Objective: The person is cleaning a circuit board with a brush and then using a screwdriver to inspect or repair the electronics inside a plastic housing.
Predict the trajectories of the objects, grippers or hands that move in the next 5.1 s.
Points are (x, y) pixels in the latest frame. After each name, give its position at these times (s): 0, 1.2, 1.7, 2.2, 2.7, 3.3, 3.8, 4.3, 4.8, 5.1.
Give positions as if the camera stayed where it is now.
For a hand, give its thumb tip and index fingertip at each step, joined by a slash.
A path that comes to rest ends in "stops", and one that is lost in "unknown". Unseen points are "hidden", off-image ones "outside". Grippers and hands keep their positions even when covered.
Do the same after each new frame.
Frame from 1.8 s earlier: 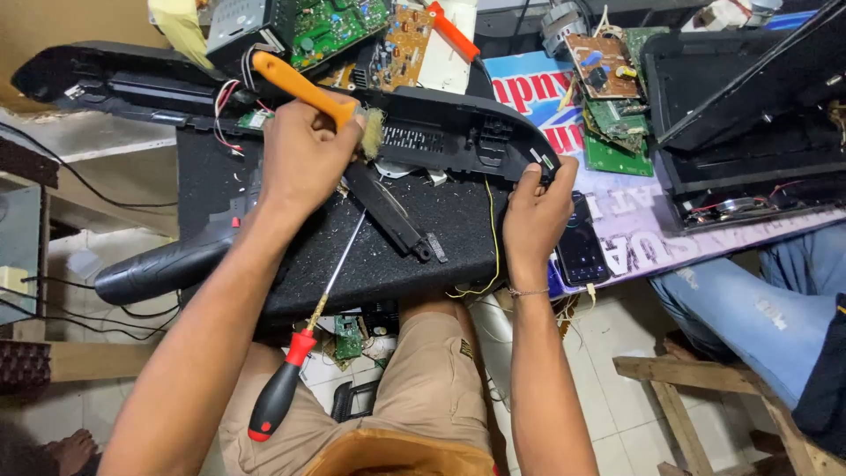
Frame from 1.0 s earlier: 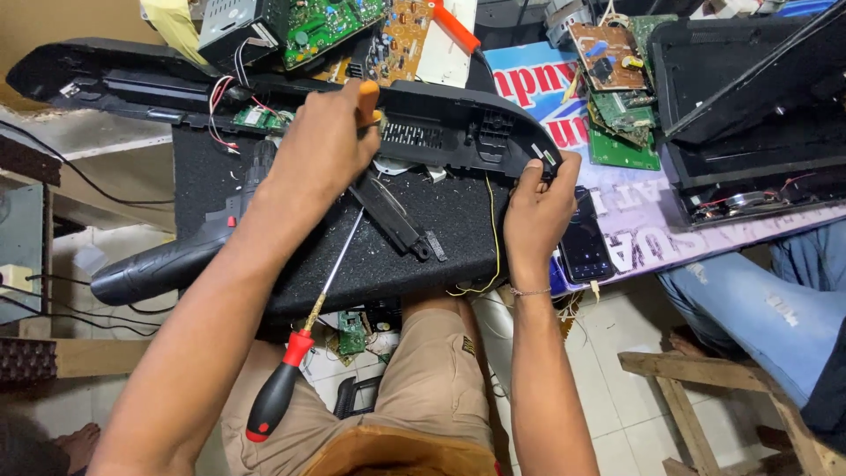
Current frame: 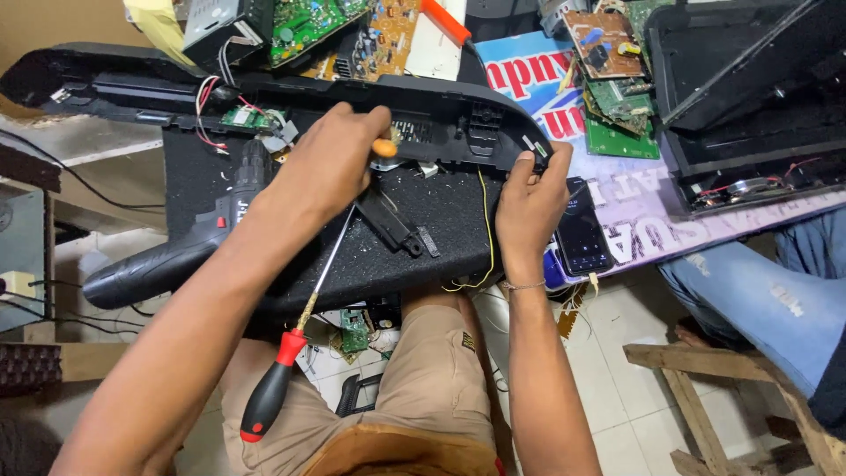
orange-handled paintbrush: (386, 144) (402, 149) (410, 162) (413, 156) (418, 153) (417, 164) (431, 155) (429, 148) (397, 133) (414, 106)
left hand: (361, 158)/(375, 146) (385, 155)/(388, 150) (386, 156)/(396, 147) (384, 149)/(399, 143) (388, 146)/(404, 143) (387, 166)/(405, 155) (406, 149)/(415, 144) (403, 149)/(418, 139) (383, 168)/(392, 142) (386, 132)/(396, 123)

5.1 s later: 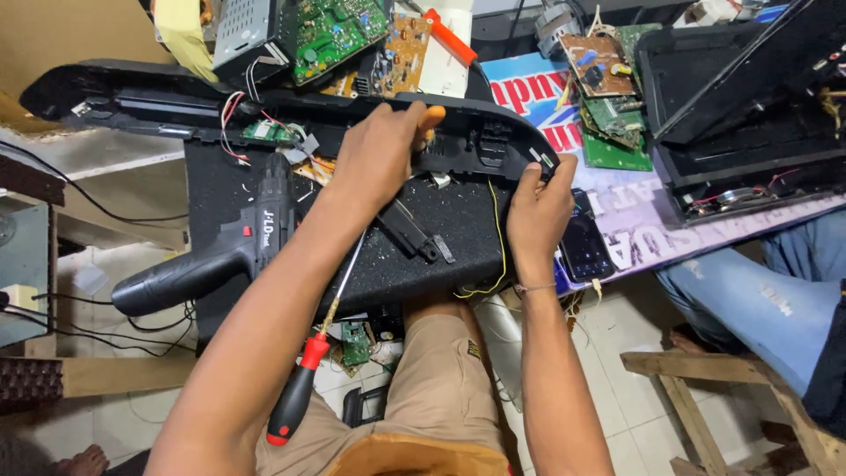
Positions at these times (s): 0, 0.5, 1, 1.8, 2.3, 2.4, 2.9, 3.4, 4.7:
orange-handled paintbrush: (431, 122) (323, 127) (337, 150) (414, 156) (457, 145) (463, 138) (436, 130) (449, 128) (443, 170)
long black plastic housing: (291, 115) (296, 112) (292, 112) (302, 113) (298, 115) (295, 117) (302, 116) (298, 116) (310, 120)
left hand: (404, 145)/(414, 137) (366, 152)/(357, 142) (375, 159)/(376, 157) (387, 145)/(395, 139) (444, 148)/(464, 144) (443, 146)/(456, 142) (403, 143)/(412, 132) (411, 139)/(430, 129) (417, 166)/(432, 164)

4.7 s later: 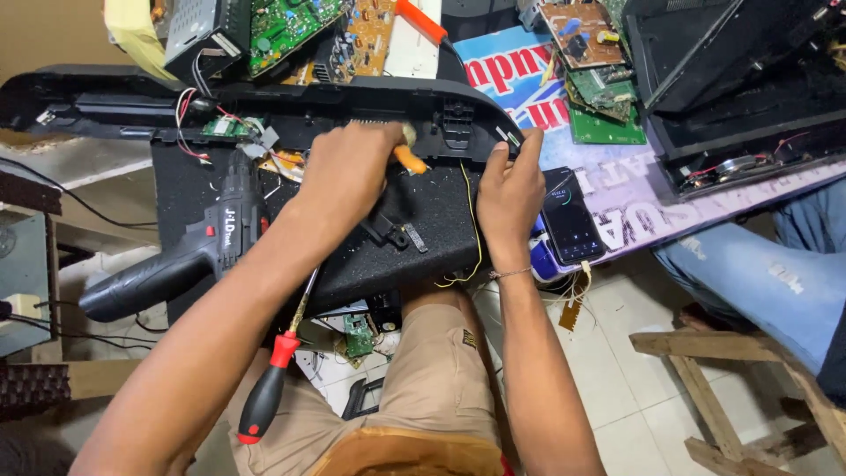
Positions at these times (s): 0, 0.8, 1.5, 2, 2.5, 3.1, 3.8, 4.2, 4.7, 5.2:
orange-handled paintbrush: (407, 155) (337, 124) (338, 107) (396, 146) (371, 123) (406, 159) (304, 110) (328, 108) (360, 134) (341, 123)
left hand: (378, 152)/(396, 149) (331, 149)/(341, 136) (326, 149)/(340, 129) (358, 167)/(369, 151) (369, 151)/(373, 135) (378, 160)/(400, 150) (339, 135)/(329, 141) (358, 149)/(346, 145) (395, 179)/(384, 173) (383, 128)/(371, 124)

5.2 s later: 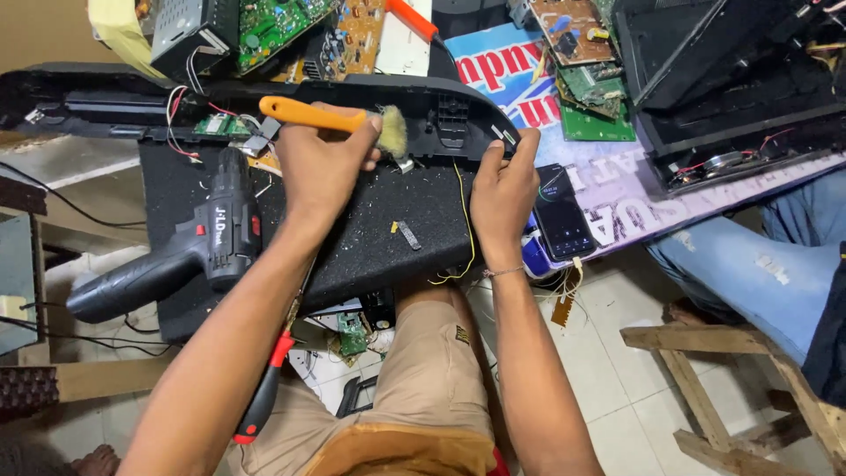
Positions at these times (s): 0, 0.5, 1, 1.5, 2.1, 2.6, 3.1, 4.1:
orange-handled paintbrush: (336, 120) (380, 112) (364, 114) (381, 106) (361, 105) (386, 115) (364, 114) (399, 153)
long black plastic housing: (251, 106) (254, 107) (249, 105) (248, 106) (245, 106) (242, 104) (241, 103) (232, 102)
left hand: (378, 125)/(366, 122) (413, 108)/(403, 107) (403, 128)/(401, 126) (411, 107)/(411, 114) (391, 112)/(388, 110) (412, 126)/(415, 132) (385, 116)/(382, 107) (395, 148)/(411, 127)

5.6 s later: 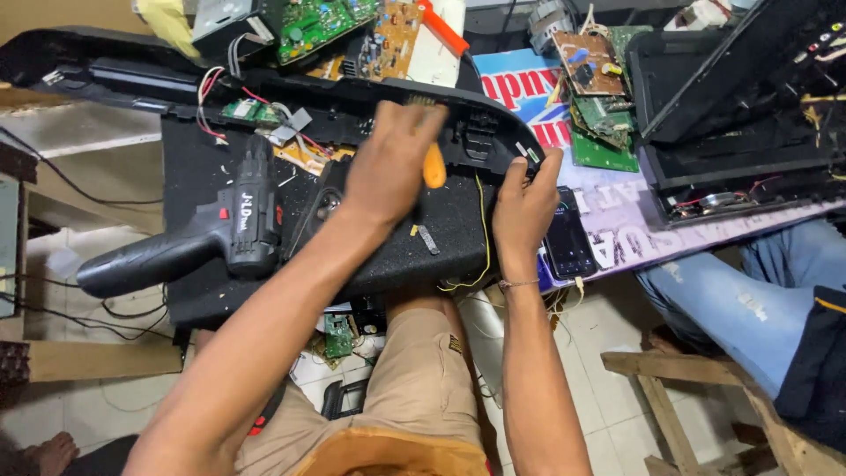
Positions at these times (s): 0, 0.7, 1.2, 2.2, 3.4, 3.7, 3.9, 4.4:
orange-handled paintbrush: (431, 152) (403, 152) (418, 139) (425, 159) (389, 233) stops
long screwdriver with red and black handle: (271, 401) (271, 401) (271, 401) (271, 401) (271, 401) (305, 316) (289, 354) (233, 401)
left hand: (419, 141)/(440, 115) (407, 146)/(432, 127) (403, 148)/(426, 133) (443, 176)/(466, 164) (320, 331)/(310, 285) (305, 349)/(298, 298) (289, 384)/(289, 326) (246, 423)/(253, 372)

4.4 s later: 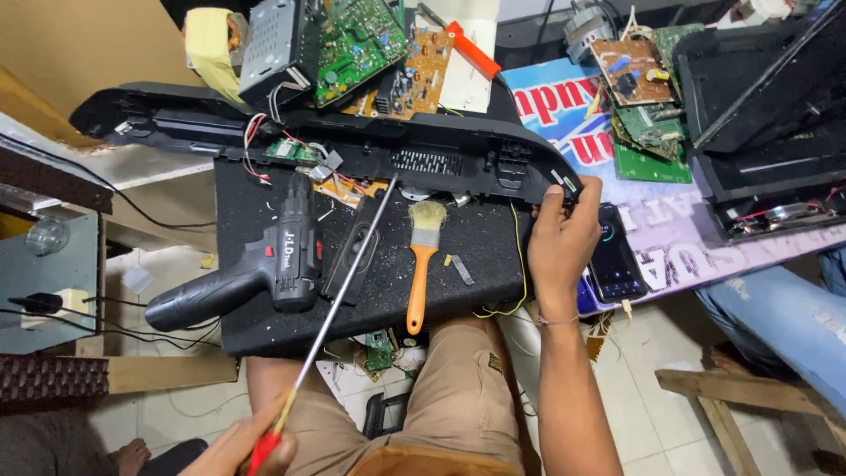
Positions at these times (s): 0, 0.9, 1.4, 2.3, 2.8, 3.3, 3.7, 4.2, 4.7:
long screwdriver with red and black handle: (282, 420) (336, 336) (317, 297) (320, 289) (213, 177) (217, 190) (233, 185) (254, 202) (253, 208)
left hand: (293, 445)/(299, 393) (337, 380)/(334, 320) (298, 358)/(310, 295) (310, 344)/(311, 282) (194, 183)/(216, 160) (196, 199)/(223, 180) (206, 201)/(237, 177) (243, 239)/(246, 193) (231, 238)/(240, 193)

